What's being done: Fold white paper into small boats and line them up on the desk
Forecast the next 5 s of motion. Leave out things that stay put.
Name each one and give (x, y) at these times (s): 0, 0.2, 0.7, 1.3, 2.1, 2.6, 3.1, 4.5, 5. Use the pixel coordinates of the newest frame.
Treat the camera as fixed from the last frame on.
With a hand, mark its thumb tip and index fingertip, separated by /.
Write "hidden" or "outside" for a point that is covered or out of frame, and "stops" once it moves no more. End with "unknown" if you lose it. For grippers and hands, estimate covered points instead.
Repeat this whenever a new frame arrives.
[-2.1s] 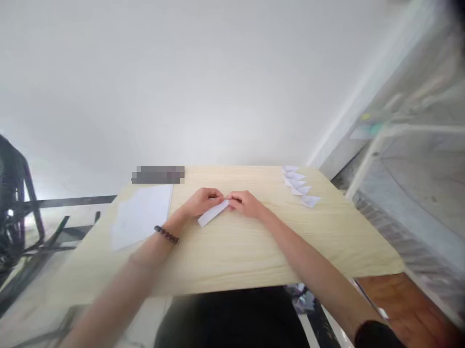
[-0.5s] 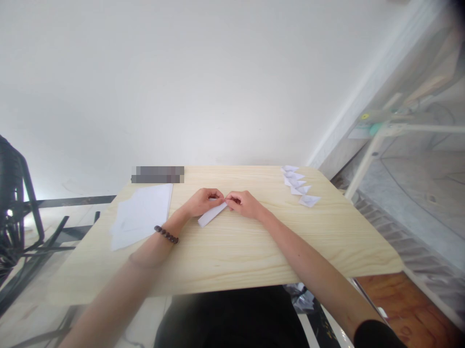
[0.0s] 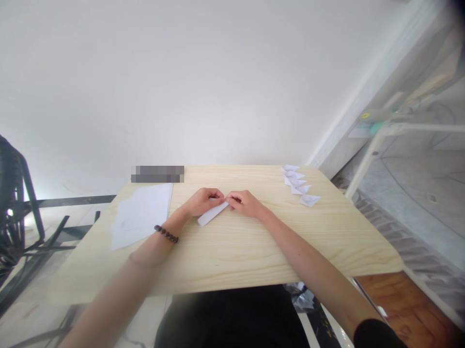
folded white paper: (213, 212) (212, 211) (221, 197) (229, 189) stops
left hand: (225, 200)/(224, 204) (224, 200)/(223, 203) (223, 196)/(224, 189) (221, 194)/(220, 190) (219, 189)/(220, 189) (220, 190)/(225, 192) (220, 188)/(221, 189) (222, 195)/(222, 194) (221, 195)/(224, 194)
right hand: (229, 201)/(228, 208) (230, 201)/(227, 207) (236, 190)/(235, 196) (239, 188)/(237, 187) (234, 192)/(231, 189) (231, 195)/(229, 192) (232, 192)/(232, 192) (231, 193)/(228, 190) (230, 194)/(227, 192)

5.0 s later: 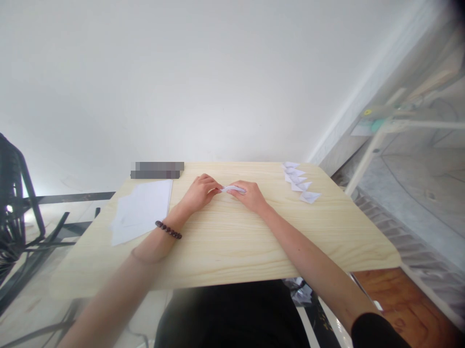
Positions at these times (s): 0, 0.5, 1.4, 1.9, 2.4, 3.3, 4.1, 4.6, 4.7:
right hand: (230, 191)/(227, 189) (231, 190)/(229, 187) (231, 190)/(231, 186) (232, 189)/(232, 188) (231, 190)/(230, 188) (235, 187)/(234, 186) (233, 186)/(232, 181) (237, 182)/(232, 187) (237, 182)/(232, 187)

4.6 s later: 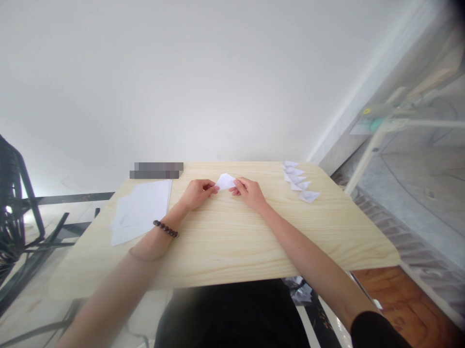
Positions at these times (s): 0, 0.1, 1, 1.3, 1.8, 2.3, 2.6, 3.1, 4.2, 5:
folded white paper: (226, 183) (226, 183) (225, 183) (224, 185) (223, 185) (223, 185) (221, 189) (217, 194) (224, 183) (222, 186)
left hand: (219, 188)/(217, 193) (219, 188)/(217, 193) (218, 191)/(216, 201) (218, 191)/(219, 199) (220, 192)/(220, 201) (221, 193)/(220, 201) (221, 192)/(218, 202) (221, 191)/(217, 200) (220, 189)/(224, 196) (220, 188)/(218, 184)
right hand: (236, 182)/(232, 186) (237, 182)/(232, 187) (236, 182)/(232, 189) (235, 183)/(230, 190) (234, 184)/(230, 191) (233, 185)/(232, 194) (233, 186)/(233, 197) (229, 191)/(232, 201) (236, 182)/(236, 193) (230, 192)/(227, 193)

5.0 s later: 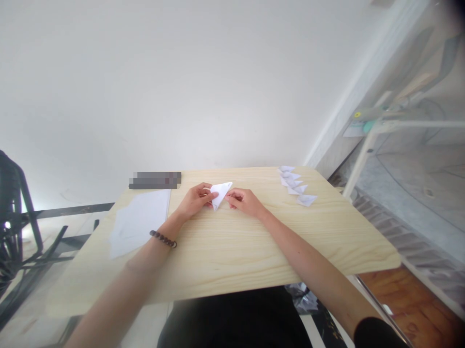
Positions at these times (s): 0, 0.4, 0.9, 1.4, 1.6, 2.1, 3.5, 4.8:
folded white paper: (220, 193) (222, 195) (221, 195) (222, 195) (225, 198) (225, 201) (221, 204) (222, 204)
left hand: (218, 195)/(216, 191) (218, 197)/(218, 194) (218, 196)/(218, 194) (220, 199)/(220, 197) (223, 202)/(223, 201) stops

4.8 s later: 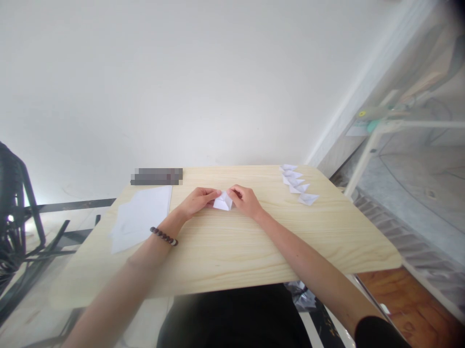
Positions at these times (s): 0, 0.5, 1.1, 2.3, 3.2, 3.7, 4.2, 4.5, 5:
left hand: (222, 193)/(225, 199) (222, 192)/(225, 199) (221, 192)/(223, 200) (224, 198)/(226, 198) (223, 198)/(226, 204) (223, 198)/(226, 203) (220, 195)/(224, 199) (221, 195)/(222, 188) (223, 201)/(221, 199)

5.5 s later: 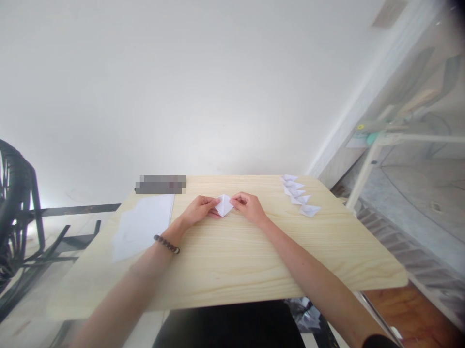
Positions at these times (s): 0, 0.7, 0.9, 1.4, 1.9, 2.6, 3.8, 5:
left hand: (222, 201)/(226, 208) (223, 203)/(225, 207) (222, 204)/(225, 208) (223, 203)/(225, 206) (222, 204)/(224, 199) (225, 214)/(226, 207) (223, 215)/(225, 206) (221, 205)/(223, 200)
right hand: (232, 202)/(231, 203) (229, 206)/(229, 208) (230, 206)/(229, 209) (232, 204)/(231, 207) (233, 203)/(232, 206) (232, 206)/(232, 202) (232, 214)/(228, 207) (234, 204)/(231, 203)

